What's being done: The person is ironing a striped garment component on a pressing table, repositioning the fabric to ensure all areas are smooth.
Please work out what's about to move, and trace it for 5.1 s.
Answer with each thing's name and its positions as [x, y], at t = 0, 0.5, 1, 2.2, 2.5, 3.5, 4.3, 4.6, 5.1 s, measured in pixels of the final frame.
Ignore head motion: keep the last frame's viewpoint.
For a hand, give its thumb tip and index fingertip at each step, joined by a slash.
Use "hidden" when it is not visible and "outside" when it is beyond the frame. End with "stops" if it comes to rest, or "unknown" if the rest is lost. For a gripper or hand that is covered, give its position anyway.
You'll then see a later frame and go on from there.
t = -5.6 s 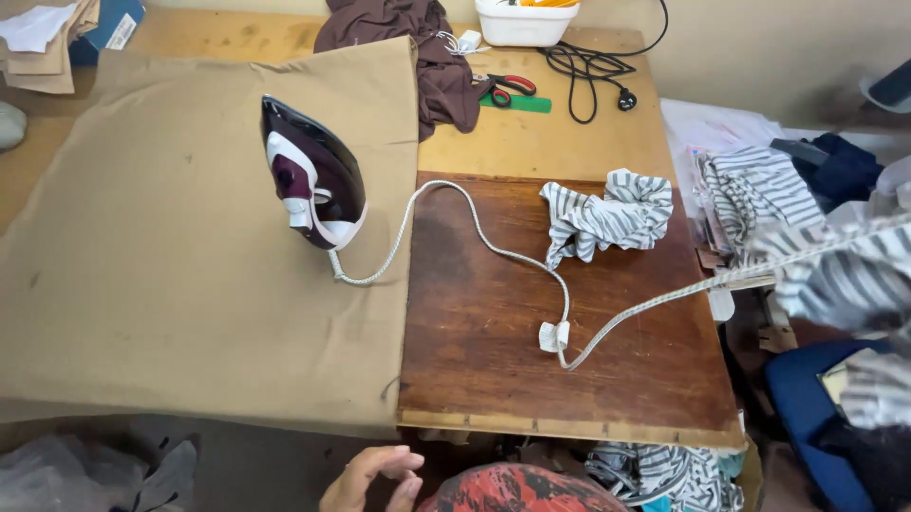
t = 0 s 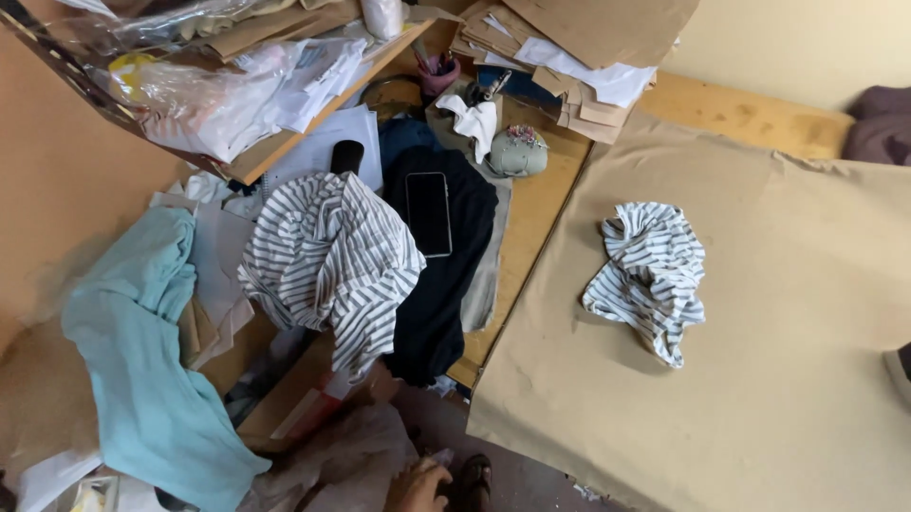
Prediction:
grey and white striped tank top: [648, 277] [648, 277] [648, 277] [847, 360] [798, 328] [675, 369] [655, 328] [676, 324] [666, 328]
left hand: [443, 495]/[450, 485] [492, 374]/[487, 358] [503, 249]/[503, 233] [773, 284]/[764, 261] [699, 184]/[689, 170] [606, 369]/[595, 356] [625, 249]/[641, 205] [603, 245]/[615, 219] [581, 241]/[585, 241]

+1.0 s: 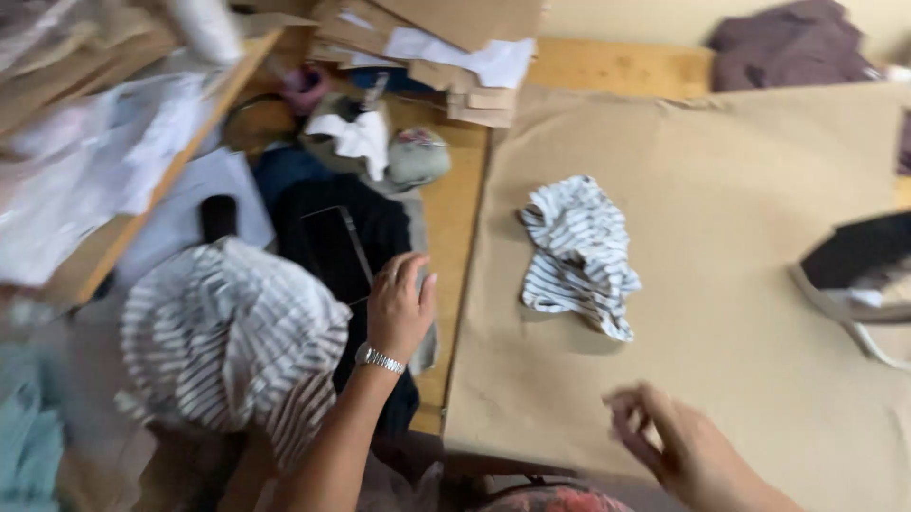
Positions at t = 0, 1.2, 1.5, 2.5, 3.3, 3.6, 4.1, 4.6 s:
grey and white striped tank top: [581, 256] [819, 352] [752, 300] [633, 341] [615, 335] [633, 326] [628, 344] [692, 259]
left hand: [434, 277]/[429, 259] [742, 312]/[722, 282] [625, 193]/[608, 173] [571, 368]/[557, 357] [566, 277]/[569, 223] [541, 273]/[545, 242] [518, 288]/[521, 283] [571, 181]/[565, 178]
right hand: [622, 430]/[624, 408] outside unknown

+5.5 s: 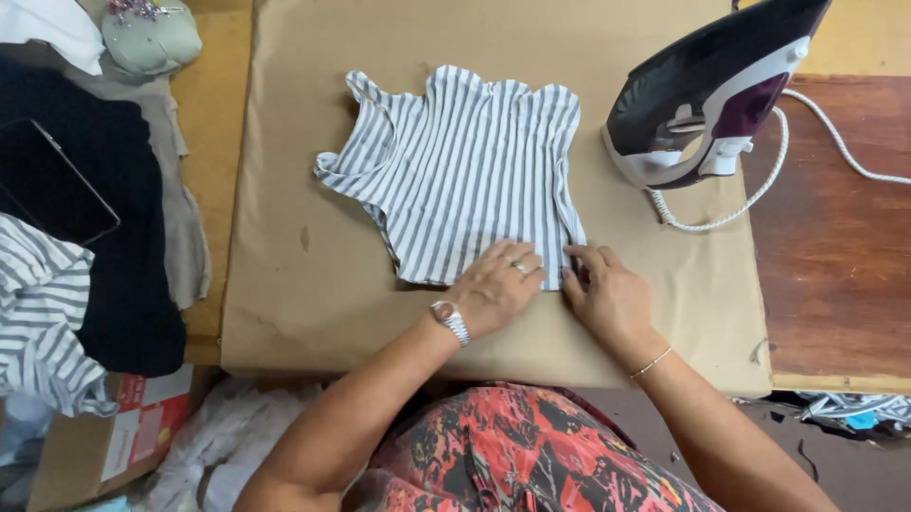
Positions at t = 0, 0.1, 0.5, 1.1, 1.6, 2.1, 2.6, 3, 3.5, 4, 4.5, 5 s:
grey and white striped tank top: [470, 178] [469, 176] [475, 180] [463, 178] [441, 177] [433, 154] [402, 130] [400, 160] [432, 159] [455, 197] [463, 193] [462, 166]
purple and white steam iron: [712, 100] [712, 100] [685, 116] [547, 324] [477, 276] [275, 195] [191, 165] [356, 253] [360, 224] [537, 291] [544, 202] [517, 106]
left hand: [535, 296]/[536, 277] [575, 322]/[576, 267] [556, 342]/[572, 289] [324, 179]/[310, 141] [303, 162]/[311, 165] [292, 157]/[288, 153] [235, 130]/[248, 113] [248, 156]/[271, 129] [369, 143]/[357, 118] [541, 193]/[573, 196] [555, 128]/[557, 140] [566, 77]/[583, 79]
right hand: [568, 275]/[572, 254] [583, 272]/[587, 248] [674, 153]/[688, 143] [606, 316]/[621, 340] [559, 264]/[585, 295] [402, 222]/[430, 225] [300, 175]/[341, 192] [463, 258]/[492, 283] [429, 238]/[463, 243] [561, 299]/[582, 315] [553, 246]/[581, 262] [550, 168]/[584, 196]

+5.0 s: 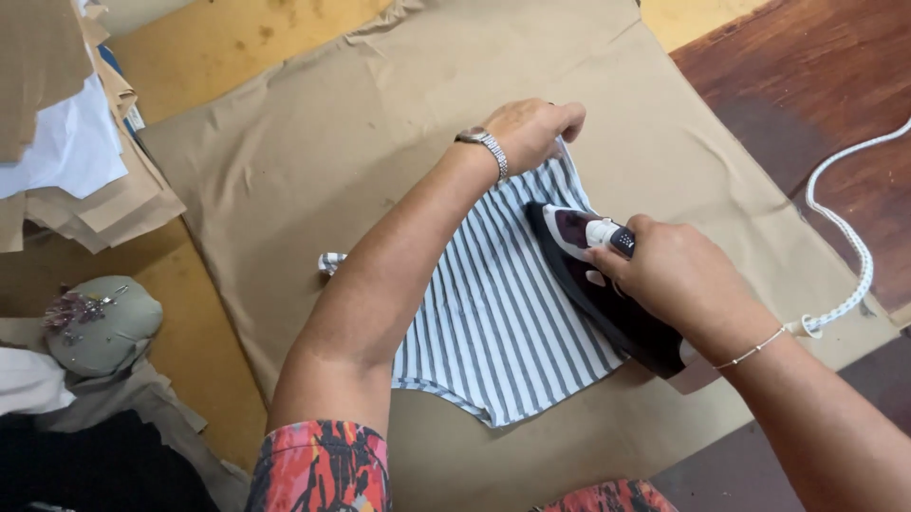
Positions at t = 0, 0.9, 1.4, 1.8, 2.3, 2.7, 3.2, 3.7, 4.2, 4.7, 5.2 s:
grey and white striped tank top: [491, 284] [474, 303] [479, 327] [475, 324] [458, 329] [479, 331] [439, 294] [482, 358] [442, 301] [461, 312] [471, 309]
purple and white steam iron: [612, 284] [532, 245] [494, 279] [372, 303] [358, 297] [406, 306] [504, 316] [424, 334] [503, 358] [524, 379] [553, 417]
left hand: [539, 147]/[558, 141] [394, 230]/[382, 218] [325, 268]/[302, 278] [299, 293]/[284, 275] [327, 400]/[331, 411] [339, 393]/[328, 405] [404, 377]/[412, 366] [368, 408]/[374, 397] [340, 425]/[345, 424] [334, 424]/[346, 421] [342, 413]/[350, 416]
right hand: [592, 253]/[638, 259] [496, 220]/[545, 207] [487, 281]/[479, 241] [345, 292]/[372, 253] [321, 285]/[353, 247] [369, 291]/[404, 255] [493, 313]/[514, 274] [391, 324]/[428, 289] [482, 353]/[498, 303] [516, 392]/[504, 332] [551, 436]/[558, 393]

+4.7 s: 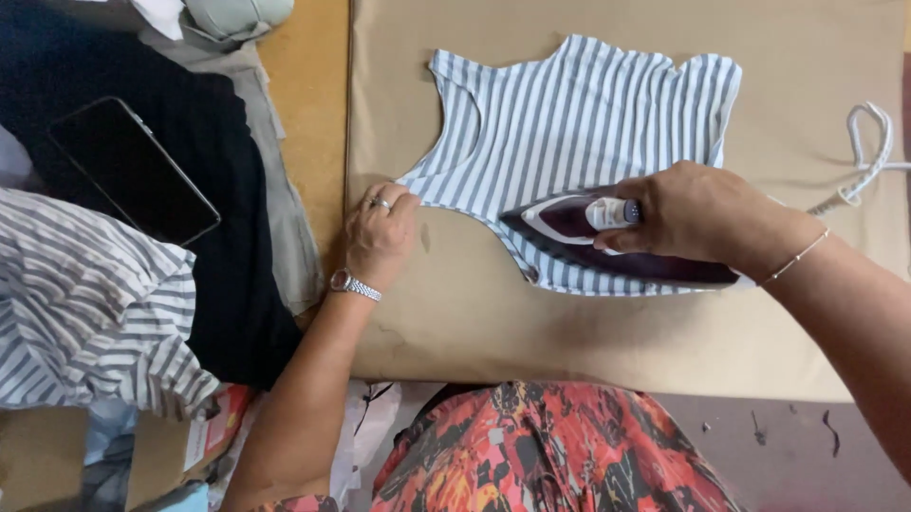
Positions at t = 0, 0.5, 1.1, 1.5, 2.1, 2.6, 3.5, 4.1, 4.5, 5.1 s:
grey and white striped tank top: [584, 159] [586, 166] [578, 165] [571, 171] [580, 170] [583, 174] [596, 182] [609, 136] outside [612, 181]
purple and white steam iron: [619, 238] [628, 273] [647, 255] [701, 277] [760, 243] [762, 120] [833, 206] [859, 208] stops
left hand: [401, 203]/[413, 205] [410, 199]/[414, 207] [407, 200]/[414, 205] [407, 204]/[414, 206] [406, 204]/[419, 204] [407, 203]/[421, 202] [665, 79]/[673, 76] outside unknown
right hand: [602, 246]/[611, 198] [615, 294]/[639, 267] [633, 242]/[663, 225] [695, 235]/[732, 243] [764, 190]/[800, 220] [763, 43]/[799, 93] [832, 161]/outside [760, 198]/[775, 203] outside [712, 331]/[709, 317]

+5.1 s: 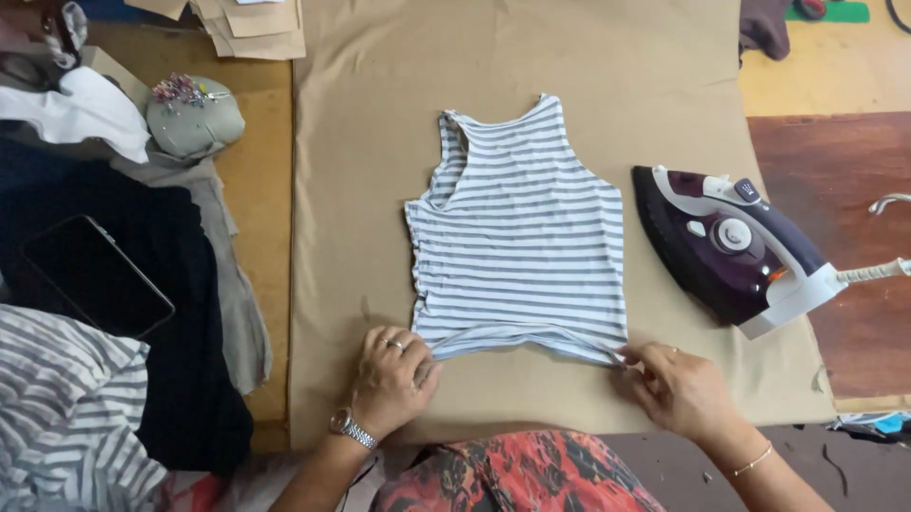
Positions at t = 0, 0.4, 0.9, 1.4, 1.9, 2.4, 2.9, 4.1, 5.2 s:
grey and white striped tank top: [520, 242] [520, 245] [508, 244] [508, 239] [510, 240] [502, 244] [506, 263] [500, 214] [490, 267]
purple and white steam iron: [729, 249] [712, 245] [649, 251] [612, 227] [573, 151] [571, 215] [476, 140] [528, 260] [464, 266]
left hand: [438, 361]/[427, 361] [451, 337]/[455, 340] [436, 368]/[431, 370] [464, 199]/[446, 189] [448, 190]/[432, 191] [458, 121]/[453, 108] [448, 184]/[437, 175] [406, 201]/[401, 189] [418, 383]/[430, 383]
right hand: [630, 367]/[625, 354] [695, 207]/[750, 178] [634, 216]/[671, 201] [596, 202]/[625, 177] [566, 97]/[603, 93] [550, 180]/[584, 162] [446, 114]/[480, 88] [519, 252]/[529, 212] [431, 260]/[446, 214]

